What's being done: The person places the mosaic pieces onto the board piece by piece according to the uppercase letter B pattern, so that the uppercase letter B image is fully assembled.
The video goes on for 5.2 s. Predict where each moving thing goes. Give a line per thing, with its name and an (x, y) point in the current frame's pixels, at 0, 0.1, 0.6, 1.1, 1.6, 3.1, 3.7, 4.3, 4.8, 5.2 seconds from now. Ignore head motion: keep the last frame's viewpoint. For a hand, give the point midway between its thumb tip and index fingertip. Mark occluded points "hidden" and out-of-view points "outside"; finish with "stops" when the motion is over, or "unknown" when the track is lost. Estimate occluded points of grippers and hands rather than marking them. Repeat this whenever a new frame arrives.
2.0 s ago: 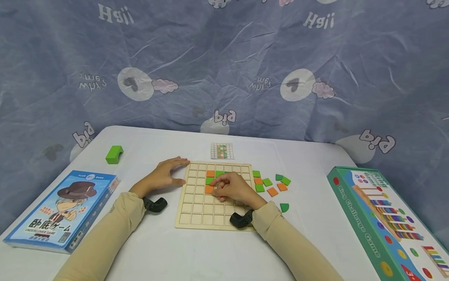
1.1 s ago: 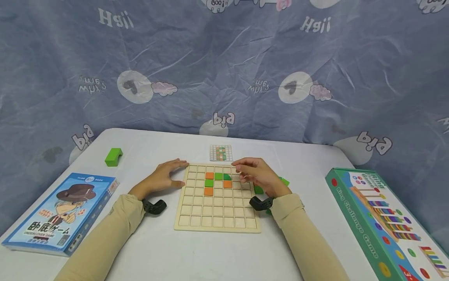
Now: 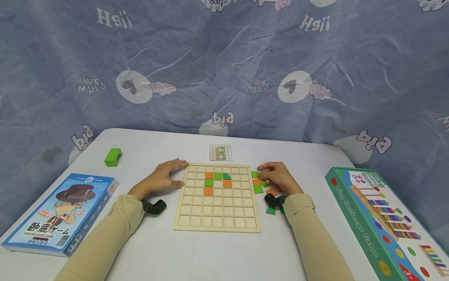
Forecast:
light green square tile: (255, 174) (255, 173) (256, 174) (256, 172) (246, 168) (218, 191) stops
right hand: (262, 172) (263, 172) (264, 173) (264, 175) (253, 171) (227, 193) (228, 186) (261, 164) (282, 167) (285, 173)

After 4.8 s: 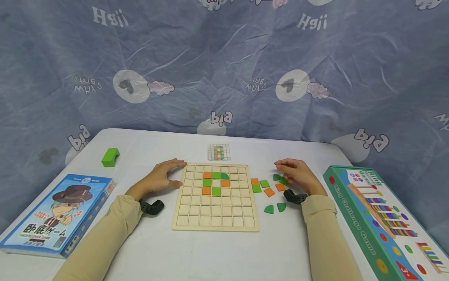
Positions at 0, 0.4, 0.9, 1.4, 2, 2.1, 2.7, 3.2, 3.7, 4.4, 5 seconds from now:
dark green quarter-circle tile: (276, 177) (276, 177) (277, 177) (277, 170) (262, 166) (258, 167) (239, 170) (225, 177) (226, 185) (225, 191) (224, 191)
right hand: (280, 166) (283, 172) (280, 178) (279, 171) (267, 165) (265, 166) (245, 170) (230, 177) (232, 185) (232, 191) (232, 190)

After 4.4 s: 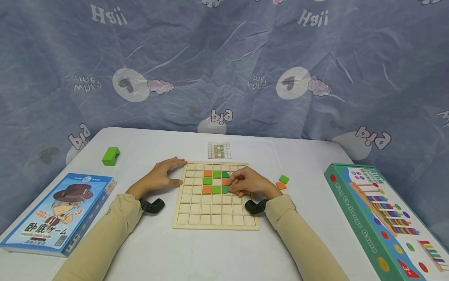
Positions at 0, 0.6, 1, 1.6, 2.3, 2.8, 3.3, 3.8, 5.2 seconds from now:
light green square tile: (257, 187) (257, 187) (257, 187) (257, 187) (257, 187) (257, 185) (246, 178) (224, 178) (206, 198)
right hand: (233, 189) (232, 189) (237, 180) (263, 183) (266, 189) (266, 187) (255, 180) (231, 180) (215, 200)

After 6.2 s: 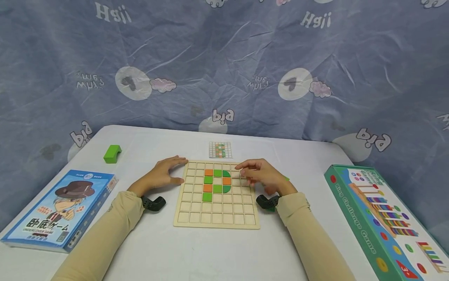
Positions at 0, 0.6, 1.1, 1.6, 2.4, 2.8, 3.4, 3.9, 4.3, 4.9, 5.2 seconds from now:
orange square tile: (255, 177) (255, 177) (256, 176) (250, 169) (220, 186) (217, 195) stops
right hand: (243, 171) (262, 177) (264, 178) (258, 171) (228, 188) (226, 197) (226, 200) (232, 190) (258, 193) (274, 210) (274, 210)

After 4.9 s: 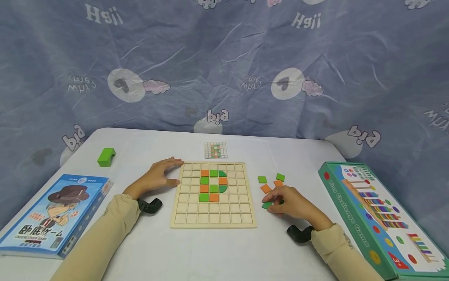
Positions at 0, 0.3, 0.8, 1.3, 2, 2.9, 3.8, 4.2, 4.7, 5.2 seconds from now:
dark green quarter-circle tile: (267, 205) (269, 204) (252, 195) (234, 191) (225, 195) stops
right hand: (270, 208) (270, 208) (258, 196) (240, 191) (230, 195) (229, 197) (231, 190) (254, 178) (274, 183) (275, 189)

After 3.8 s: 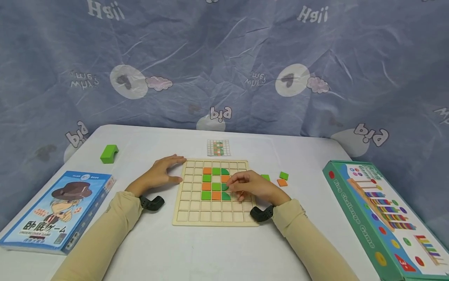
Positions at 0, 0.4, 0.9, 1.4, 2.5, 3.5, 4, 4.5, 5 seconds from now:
orange square tile: (269, 187) (269, 187) (269, 187) (269, 187) (259, 177) (225, 181) (218, 187) (211, 195) (207, 204)
right hand: (234, 188) (257, 177) (277, 181) (278, 187) (268, 180) (233, 184) (227, 189) (220, 197) (216, 207)

